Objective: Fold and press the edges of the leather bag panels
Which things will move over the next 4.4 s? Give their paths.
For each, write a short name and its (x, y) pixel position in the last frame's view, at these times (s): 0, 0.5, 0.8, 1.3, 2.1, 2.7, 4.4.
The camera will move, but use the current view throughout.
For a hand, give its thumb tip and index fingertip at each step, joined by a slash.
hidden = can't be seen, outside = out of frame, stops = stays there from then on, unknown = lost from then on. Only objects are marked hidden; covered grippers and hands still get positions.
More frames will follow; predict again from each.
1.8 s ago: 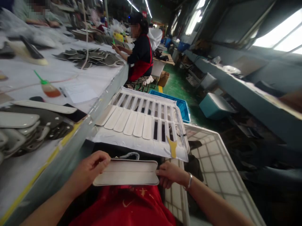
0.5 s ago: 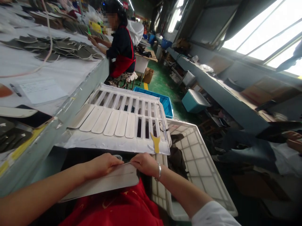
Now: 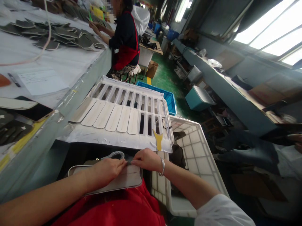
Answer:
white oblong bag panel with grey leather edges: (108, 180) (103, 180) (100, 179) (99, 178) (100, 179) (102, 180) (101, 172)
left hand: (118, 168)/(128, 163) (107, 168)/(118, 163) (96, 169)/(110, 162) (72, 169)/(92, 162) (110, 196)/(117, 184) (119, 189)/(122, 190) (101, 180)/(101, 184)
right hand: (132, 163)/(134, 165) (121, 164)/(117, 162) (113, 164)/(108, 163) (92, 165)/(89, 163) (132, 186)/(132, 173) (137, 187)/(135, 188) (116, 175)/(108, 189)

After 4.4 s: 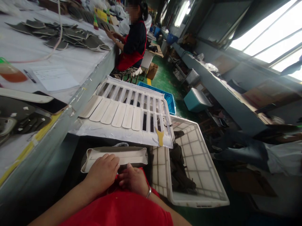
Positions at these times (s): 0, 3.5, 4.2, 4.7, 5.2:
white oblong bag panel with grey leather edges: (116, 157) (126, 158) (129, 152) (127, 153) (125, 158)
yellow plastic scraper: (160, 136) hidden (151, 152) stops
left hand: (117, 163)/(116, 167) (142, 162)/(146, 148) (147, 135)/(151, 153) (144, 138)/(146, 151) (142, 145)/(142, 155)

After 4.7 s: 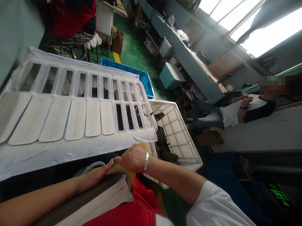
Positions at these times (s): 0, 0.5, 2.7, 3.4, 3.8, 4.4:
white oblong bag panel with grey leather edges: (90, 206) (89, 212) outside outside outside outside
yellow plastic scraper: (131, 165) (131, 169) (155, 174) (137, 172) (135, 173) (153, 166)
left hand: (117, 161)/(125, 176) (116, 172)/(121, 181) (132, 186)/(127, 184) (130, 176)/(126, 175) (128, 174)/(125, 173) (114, 193)/(107, 162)
right hand: (115, 160)/(126, 162) (111, 165)/(124, 166) (154, 166)/(151, 170) (121, 167)/(130, 164) (122, 163)/(128, 164) (144, 152)/(140, 167)

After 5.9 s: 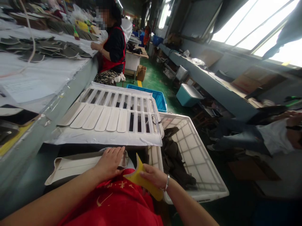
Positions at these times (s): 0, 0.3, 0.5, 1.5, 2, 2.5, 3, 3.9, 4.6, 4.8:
white oblong bag panel with grey leather edges: (87, 166) (87, 166) (85, 166) (82, 165) (82, 165) (83, 162) (87, 163) (95, 165) stops
yellow plastic scraper: (143, 178) (136, 169) (133, 167) (135, 155) (136, 148) (106, 148) (72, 143) (60, 147) (63, 147) (65, 148)
left hand: (123, 166)/(125, 148) (120, 166)/(127, 146) (115, 166)/(127, 146) (112, 169)/(119, 146) (118, 163)/(121, 150) (33, 155)/(54, 149) (30, 163)/(63, 154) (42, 167)/(69, 164) (44, 166)/(59, 164) (47, 167)/(59, 166)
right hand: (139, 172)/(139, 172) (131, 169)/(135, 167) (129, 165)/(132, 166) unknown

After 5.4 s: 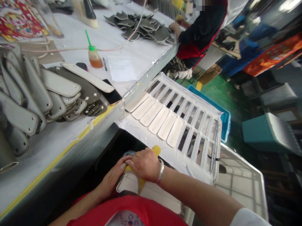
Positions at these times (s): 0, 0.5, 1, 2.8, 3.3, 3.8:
white oblong bag panel with grey leather edges: (150, 192) (145, 200) (149, 213) (154, 195) (155, 193) (159, 210)
yellow plastic scraper: (144, 168) outside outside (115, 208) (119, 221) outside
left hand: (124, 163)/(131, 156) (114, 177)/(124, 165) (112, 174)/(130, 170) (127, 165)/(134, 163) (135, 175)/(141, 167) (140, 173)/(141, 157)
right hand: (127, 161)/(133, 162) (182, 210)/(178, 218) outside (125, 203)/(114, 206) unknown

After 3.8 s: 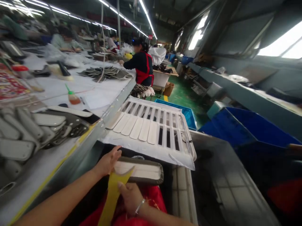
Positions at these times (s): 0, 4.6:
white oblong bag panel with grey leather edges: (137, 171) (130, 162)
yellow plastic scraper: (113, 191) (160, 146)
left hand: (118, 151)/(120, 147) (90, 172)/(95, 168)
right hand: (118, 179)/(112, 191) (152, 177)/(150, 182)

